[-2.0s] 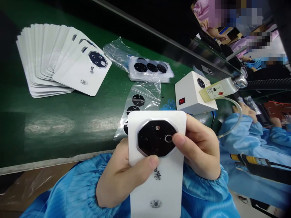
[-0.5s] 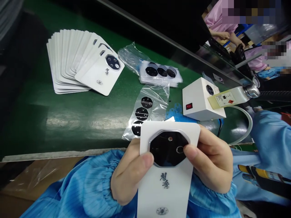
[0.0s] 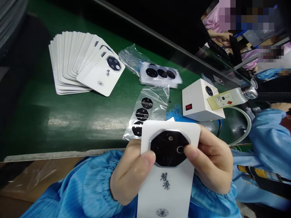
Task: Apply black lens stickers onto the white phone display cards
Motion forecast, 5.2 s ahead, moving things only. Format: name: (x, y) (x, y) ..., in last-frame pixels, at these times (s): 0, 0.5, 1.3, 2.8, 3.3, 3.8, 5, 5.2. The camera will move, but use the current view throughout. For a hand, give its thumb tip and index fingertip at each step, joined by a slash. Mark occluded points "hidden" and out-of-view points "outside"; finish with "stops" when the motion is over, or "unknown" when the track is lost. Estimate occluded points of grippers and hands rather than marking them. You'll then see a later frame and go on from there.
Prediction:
white phone display card with black lens sticker: (166, 176) (158, 165) (164, 67) (219, 62) stops
white phone display card: (103, 73) (103, 73) (103, 73) hidden hidden hidden (157, 147) (157, 146)
blue protective film: (114, 64) (114, 64) (114, 64) hidden hidden hidden (164, 131) (166, 133)
right hand: (186, 145)/(177, 145) (180, 129)/(174, 134) (197, 45)/(191, 48) unknown

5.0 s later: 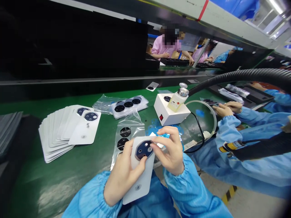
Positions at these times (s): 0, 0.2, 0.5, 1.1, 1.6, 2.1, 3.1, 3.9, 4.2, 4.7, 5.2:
white phone display card: (139, 168) (140, 167) (141, 168) (142, 175) (141, 176) (137, 169) (230, 184) (114, 183) (117, 181) (110, 182) (111, 172)
small white wiping cloth: (152, 141) (152, 141) (152, 141) (152, 141) (152, 141) (152, 141) (152, 141) (144, 142) (143, 141) (140, 166) (125, 169)
blue protective film: (144, 150) (145, 150) (148, 153) (145, 157) (142, 155) hidden hidden hidden hidden hidden hidden
left hand: (143, 155)/(142, 141) (143, 156)/(142, 138) (145, 160)/(144, 137) (145, 165)/(137, 137) (144, 163)/(133, 134) (140, 154)/(123, 129) (233, 164)/(230, 156) (120, 162)/(105, 143) (121, 163)/(106, 143) (120, 169)/(100, 143) (123, 168)/(100, 143)
right hand: (152, 145)/(148, 143) (152, 142)/(151, 143) (153, 144)/(154, 145) (150, 148)/(152, 150) (148, 156)/(147, 158) (165, 165)/(166, 171) (172, 131)/(174, 130) (143, 144)/(143, 142) (144, 142)/(145, 143) (149, 160)/(144, 160) (128, 167)/(122, 170)

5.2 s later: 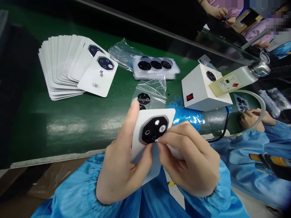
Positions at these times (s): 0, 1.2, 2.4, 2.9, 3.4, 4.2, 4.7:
white phone display card: (149, 147) (156, 131) (151, 168) (151, 159) (149, 145) (152, 139) (152, 169)
small white wiping cloth: (173, 151) (166, 149) (178, 166) (166, 157) (171, 156) (168, 154) (185, 156)
left hand: (152, 141)/(130, 99) (146, 144)/(149, 113) (148, 152)/(129, 97) (149, 152)/(128, 99) (148, 150)/(135, 113) (148, 149)/(144, 110) (153, 156)/(132, 98)
right hand: (161, 143)/(157, 146) (159, 137)/(156, 145) (175, 162)/(179, 171) (167, 154)/(168, 163) (161, 146)/(158, 151) (160, 144)/(157, 150) (175, 157)/(179, 168)

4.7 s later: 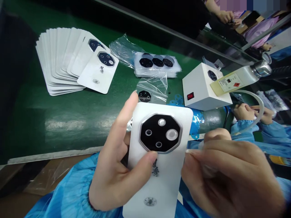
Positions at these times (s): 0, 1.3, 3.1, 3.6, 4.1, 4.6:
white phone display card: (156, 165) (154, 162) (140, 162) (142, 162) (139, 166) (141, 161)
left hand: (156, 153)/(137, 93) (158, 155)/(138, 97) (144, 153)/(106, 92) (146, 155)/(107, 95) (141, 150)/(110, 91) (141, 144)/(120, 96)

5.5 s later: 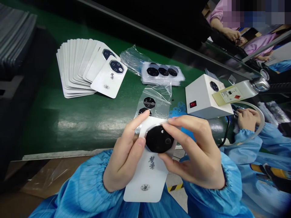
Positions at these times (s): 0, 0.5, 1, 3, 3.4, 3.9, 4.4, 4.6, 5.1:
black octagonal lens sticker: (159, 139) (160, 139) (160, 140) (190, 144) (189, 141) (187, 141) (189, 145) (190, 146) (186, 139)
left hand: (143, 137)/(146, 111) (147, 140)/(147, 111) (147, 138)/(150, 113) (177, 147)/(176, 102) (178, 146)/(174, 100) (178, 146)/(175, 100) (177, 150)/(180, 106) (177, 152)/(182, 111) (179, 148)/(170, 100)
right hand: (161, 150)/(165, 129) (163, 151)/(164, 129) (163, 151)/(164, 129) (195, 160)/(199, 129) (194, 157)/(196, 127) (192, 158)/(197, 128) (207, 138)/(202, 141) (202, 140)/(207, 150) (201, 136)/(196, 140)

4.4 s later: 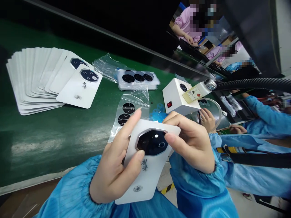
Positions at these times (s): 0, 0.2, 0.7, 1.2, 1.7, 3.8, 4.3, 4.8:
white phone display card: (145, 162) (144, 162) (144, 162) (148, 164) (148, 162) (129, 60) stops
black octagonal lens sticker: (152, 142) (154, 144) (151, 138) (148, 138) (137, 135) hidden hidden hidden
left hand: (145, 150)/(140, 110) (146, 151)/(143, 114) (146, 147)/(133, 105) (145, 149)/(122, 102) (135, 146)/(105, 99) unknown
right hand: (165, 134)/(164, 137) (163, 136)/(168, 144) (162, 133)/(162, 137) (151, 153)/(152, 152) (142, 148)/(140, 146) outside unknown

